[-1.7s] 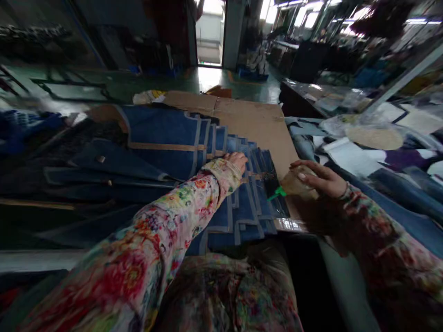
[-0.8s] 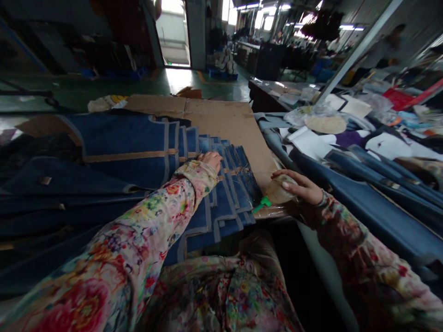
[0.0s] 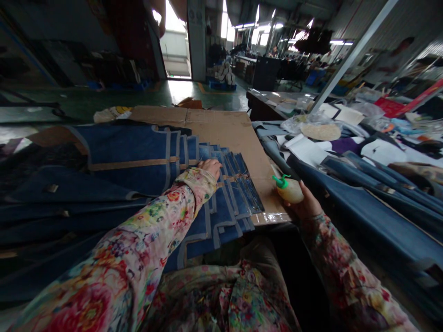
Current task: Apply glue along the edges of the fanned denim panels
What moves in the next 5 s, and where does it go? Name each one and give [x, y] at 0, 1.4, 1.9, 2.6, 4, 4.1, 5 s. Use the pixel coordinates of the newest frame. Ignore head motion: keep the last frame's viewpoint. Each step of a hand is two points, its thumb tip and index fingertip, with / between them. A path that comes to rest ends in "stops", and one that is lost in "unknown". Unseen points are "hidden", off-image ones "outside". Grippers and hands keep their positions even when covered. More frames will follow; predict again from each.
glue squeeze bottle with green nozzle: [289, 190] [281, 208] [262, 182] [259, 174] [241, 146] stops
right hand: [298, 181]/[283, 180] [284, 216]/[286, 193] [264, 190]/[267, 170] [260, 181]/[263, 163] [240, 149]/[245, 136] stops

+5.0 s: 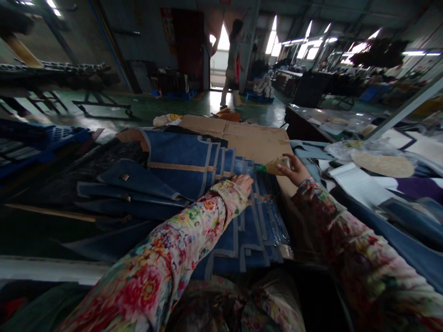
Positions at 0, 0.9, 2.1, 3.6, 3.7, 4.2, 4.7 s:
glue squeeze bottle with green nozzle: [277, 167] [285, 185] [297, 218] [285, 195] [285, 195] [277, 178] [274, 167]
right hand: [277, 166]/[281, 157] [287, 180]/[284, 173] [302, 217]/[293, 199] [288, 203]/[290, 184] [287, 202]/[290, 183] [277, 182]/[281, 168] [273, 170]/[279, 157]

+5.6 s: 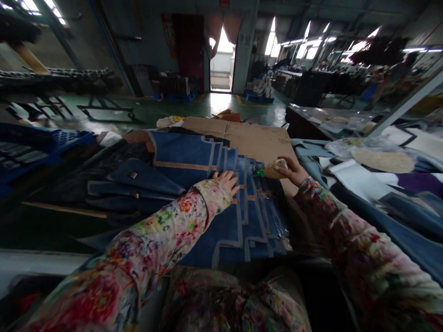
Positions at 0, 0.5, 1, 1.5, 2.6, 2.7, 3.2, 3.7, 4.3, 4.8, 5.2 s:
glue squeeze bottle with green nozzle: [274, 170] [277, 175] [280, 183] [284, 191] [298, 223] [296, 221] [292, 217] [284, 199] [280, 190] [273, 173] [271, 167]
right hand: [275, 167]/[277, 160] [279, 170]/[278, 163] [283, 181]/[281, 171] [286, 190]/[283, 178] [303, 223]/[294, 204] [301, 221]/[293, 203] [296, 216]/[289, 197] [288, 205]/[285, 185] [284, 197]/[284, 178] [274, 177]/[276, 163] [271, 170]/[275, 158]

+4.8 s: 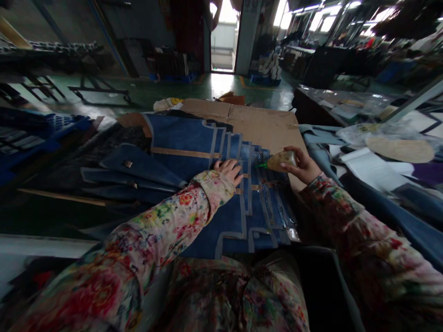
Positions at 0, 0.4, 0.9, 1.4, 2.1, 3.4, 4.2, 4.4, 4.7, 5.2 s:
glue squeeze bottle with green nozzle: [280, 161] [278, 154] [278, 146] [275, 152] [276, 164] [277, 183] [282, 199] [279, 198] [278, 187] [277, 181]
right hand: [281, 166]/[284, 151] [278, 158]/[283, 145] [280, 145]/[285, 136] [276, 152]/[280, 143] [278, 160]/[278, 153] [281, 182]/[277, 169] [287, 200]/[281, 183] [284, 199]/[279, 182] [283, 194]/[282, 175] [280, 187]/[281, 168]

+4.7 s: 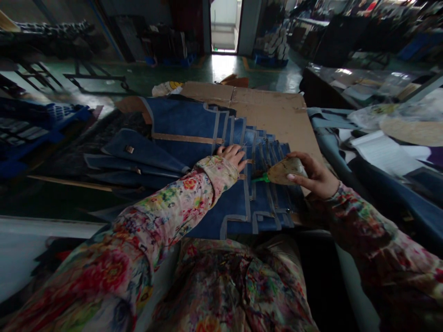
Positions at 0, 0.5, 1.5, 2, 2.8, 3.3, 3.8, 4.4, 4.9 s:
glue squeeze bottle with green nozzle: [284, 172] [283, 165] hidden hidden [320, 203] [320, 221] [316, 205] [312, 188] [300, 208]
left hand: [245, 161]/[245, 155] [245, 162]/[245, 155] [246, 161]/[245, 156] [245, 161]/[244, 155] [245, 161]/[245, 155] [246, 161]/[245, 155] [245, 161]/[245, 155] [240, 164]/[244, 153] [233, 166]/[236, 157]

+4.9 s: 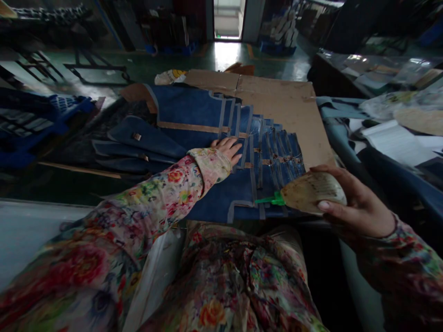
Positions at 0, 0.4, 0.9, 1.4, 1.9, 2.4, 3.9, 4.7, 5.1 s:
glue squeeze bottle with green nozzle: [309, 193] [302, 190] [295, 181] [290, 167] [286, 157] [282, 142] [278, 136] [279, 141] [280, 147]
left hand: [239, 155]/[242, 146] [240, 155]/[241, 146] [240, 155]/[242, 146] [240, 155]/[241, 146] [239, 155]/[241, 147] [240, 155]/[241, 147] [245, 164]/[245, 147] [244, 168]/[241, 166] [240, 163]/[241, 163]
right hand: [315, 202]/[313, 171] [306, 198]/[305, 170] [301, 188]/[299, 164] [293, 174]/[292, 151] [290, 163]/[292, 141] [284, 148]/[288, 129] [280, 132]/[281, 124] [281, 140]/[282, 131] [282, 144]/[283, 135]

